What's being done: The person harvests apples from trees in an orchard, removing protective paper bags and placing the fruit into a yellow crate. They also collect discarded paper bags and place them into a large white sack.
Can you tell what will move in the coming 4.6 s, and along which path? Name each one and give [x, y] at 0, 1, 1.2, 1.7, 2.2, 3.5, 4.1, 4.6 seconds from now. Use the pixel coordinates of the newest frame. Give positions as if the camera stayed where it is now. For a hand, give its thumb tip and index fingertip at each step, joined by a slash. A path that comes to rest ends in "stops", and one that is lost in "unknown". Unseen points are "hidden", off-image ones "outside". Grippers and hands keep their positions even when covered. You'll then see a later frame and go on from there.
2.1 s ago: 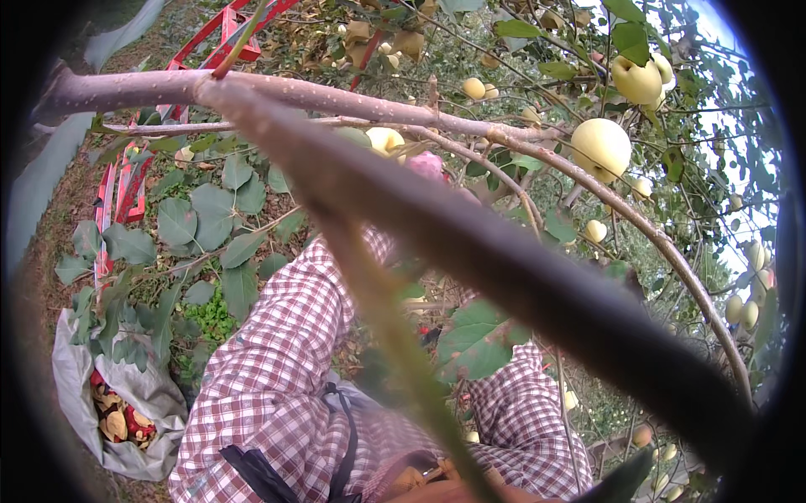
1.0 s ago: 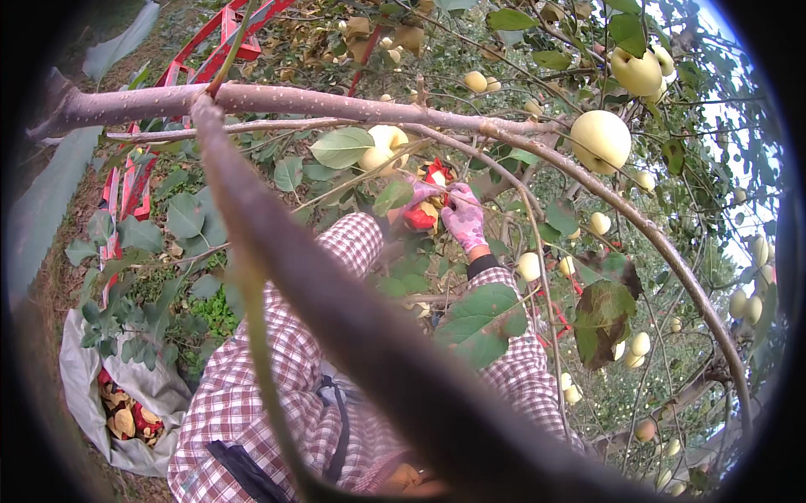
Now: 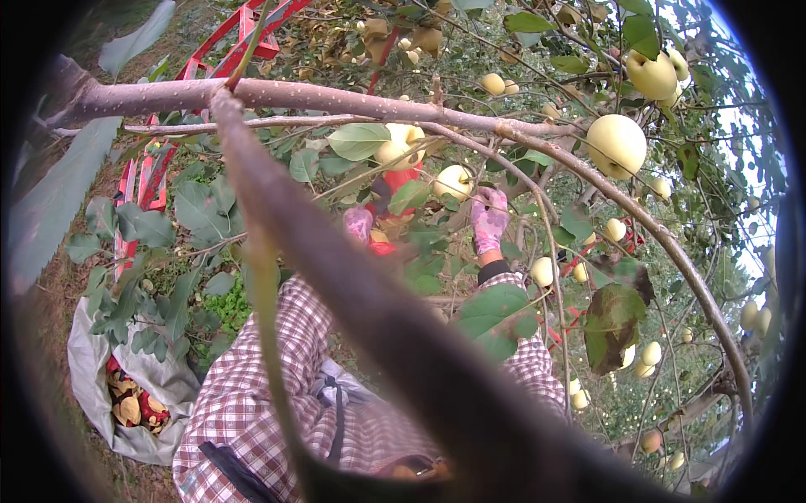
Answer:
red-lined brown paper bag: [388, 216] [325, 415] [339, 474] outside outside hidden outside outside
left hand: [367, 212]/[367, 212] [275, 349]/[282, 333] [273, 446]/[288, 422] outside [104, 445]/[109, 442] [55, 369]/[60, 372] [89, 426]/[90, 430] [106, 471]/[108, 472]
right hand: [477, 198]/[482, 191] [281, 348]/[268, 333] [278, 440]/[276, 426] outside outside [59, 350]/[60, 342] unknown

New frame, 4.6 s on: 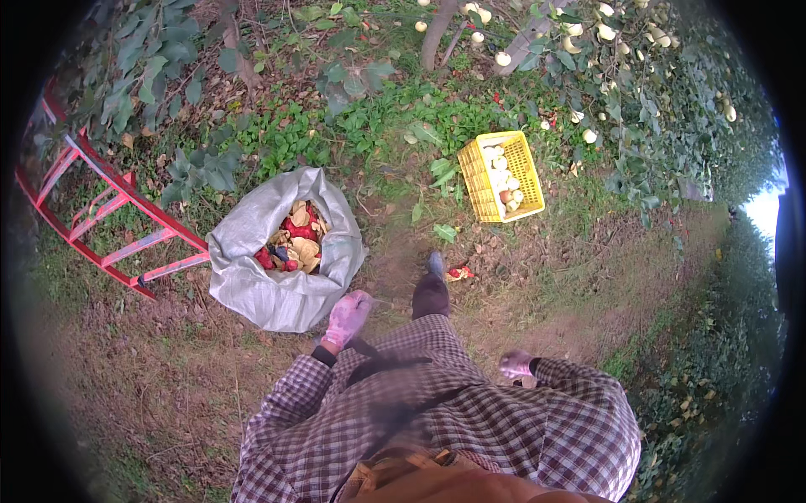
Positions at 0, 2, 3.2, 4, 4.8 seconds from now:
yellow plastic crate: [501, 177] [490, 206] [186, 428] [94, 399] [50, 364]
left hand: [366, 302]/[367, 301] [443, 240]/[426, 232] [235, 476]/[223, 474] [125, 444]/[124, 441] [67, 405]/[69, 405]
right hand: [497, 368]/[498, 368] [530, 241]/[530, 234] [216, 340]/[204, 325] [90, 350]/[87, 338] [44, 322]/[43, 314]

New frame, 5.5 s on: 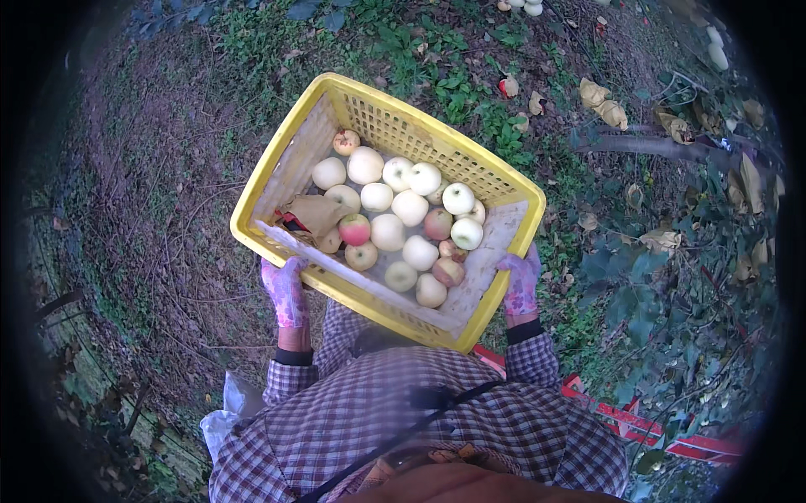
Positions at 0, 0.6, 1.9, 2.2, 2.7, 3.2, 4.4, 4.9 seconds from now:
yellow plastic crate: [388, 214] [361, 59] [347, 60] stops
red-lined brown paper bag: hidden hidden [440, 87] [448, 87] [445, 92] [456, 87] [476, 102] [476, 104]
pale yellow apple: hidden hidden hidden hidden [446, 88] [451, 90] [391, 48] [356, 30]
left hand: [300, 260]/[285, 239] [295, 59]/[290, 54] [438, 91]/[432, 86] [444, 86]/[438, 80] [430, 85]/[429, 88] [428, 81]/[426, 80] [377, 41]/[399, 43] [345, 25]/[351, 26]
right hand: [506, 255]/[511, 238] [405, 81]/[414, 77] [440, 94]/[450, 79] [450, 88]/[458, 79] [463, 87]/[457, 80] [466, 87]/[462, 80] [484, 101]/[488, 99] [482, 104]/[485, 101]

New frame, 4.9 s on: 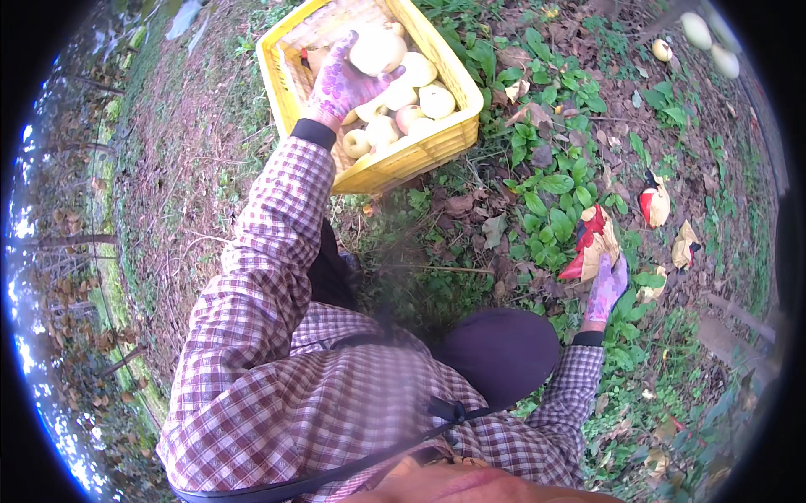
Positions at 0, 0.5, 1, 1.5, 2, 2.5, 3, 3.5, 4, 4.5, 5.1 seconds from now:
red-lined brown paper bag: [592, 245] [564, 224] stops
red-lined brown paper bag: [655, 201] [655, 201] [646, 197] [631, 200] [642, 184] [653, 262] [595, 257] [622, 304] [609, 306] stops
red-lined brown paper bag: [652, 285] [652, 285] [652, 285] [652, 285] [652, 285] [652, 285] [652, 285] [652, 285] [660, 271] [639, 273] [583, 266]
pale yellow apple: [378, 49] [372, 88] hidden hidden hidden hidden hidden hidden hidden hidden hidden
pale yellow apple: hidden hidden hidden hidden hidden [644, 237] [574, 237] [444, 82] [395, 63] hidden hidden
left hand: [343, 38]/[372, 38] [375, 104]/[385, 96] [313, 158]/[321, 149] [525, 246]/[533, 245] [477, 282]/[485, 278] [513, 266]/[521, 263] [574, 254]/[581, 212] [452, 101]/[430, 59] [385, 97]/[395, 76] [476, 136]/[487, 134] [575, 253]/[579, 238]
right hand: [603, 251]/[610, 242] [608, 266]/[613, 254] [650, 182]/[661, 188] [640, 217]/[645, 210] [633, 187]/[645, 175] [664, 245]/[653, 229] [571, 251]/[587, 219] [638, 294]/[641, 286] [648, 264]/[664, 270] [638, 283]/[646, 278] [579, 266]/[593, 254]

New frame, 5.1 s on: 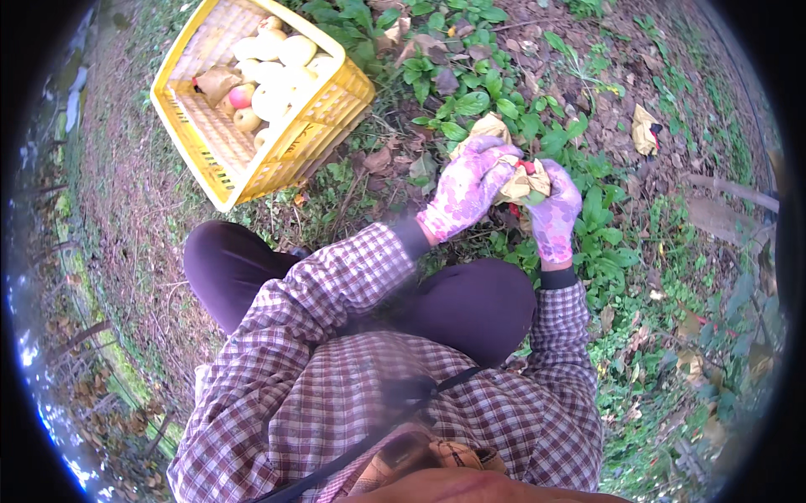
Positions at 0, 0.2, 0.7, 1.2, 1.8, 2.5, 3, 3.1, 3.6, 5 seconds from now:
red-lined brown paper bag: [486, 131] [486, 131] [486, 131] [486, 131] [486, 131] [490, 169] [490, 85] [490, 85] [490, 85] [591, 120]
red-lined brown paper bag: [523, 181] [507, 174] [480, 169] [478, 167] [548, 149] [542, 155] [591, 128] [591, 128] [591, 128] [624, 115]
pale yellow apple: hidden hidden hidden [468, 192] [349, 136] [238, 85] [235, 57] [251, 50] hidden hidden
left hand: [507, 169]/[508, 153] [482, 145]/[485, 147] [432, 132]/[443, 133] [446, 147]/[456, 140] [306, 108]/[376, 103] [210, 83]/[247, 71] [259, 52]/[249, 58] [268, 56]/[250, 54] [317, 147]/[339, 125] [338, 228]/[357, 212]
right hand: [521, 182]/[533, 165] [511, 184]/[527, 159] [496, 184]/[509, 158] [496, 166]/[480, 154] [570, 153]/[572, 143] [516, 201]/[521, 170] [617, 194]/[633, 176] [612, 213]/[626, 194] [636, 148]/[633, 138] [597, 124]/[605, 115]

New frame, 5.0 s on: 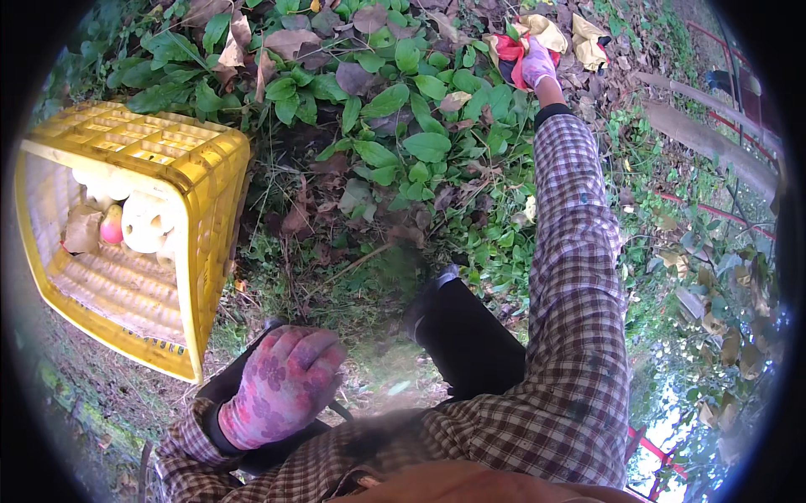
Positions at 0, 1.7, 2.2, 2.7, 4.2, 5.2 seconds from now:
right hand: [510, 48]/[516, 34] outside unknown

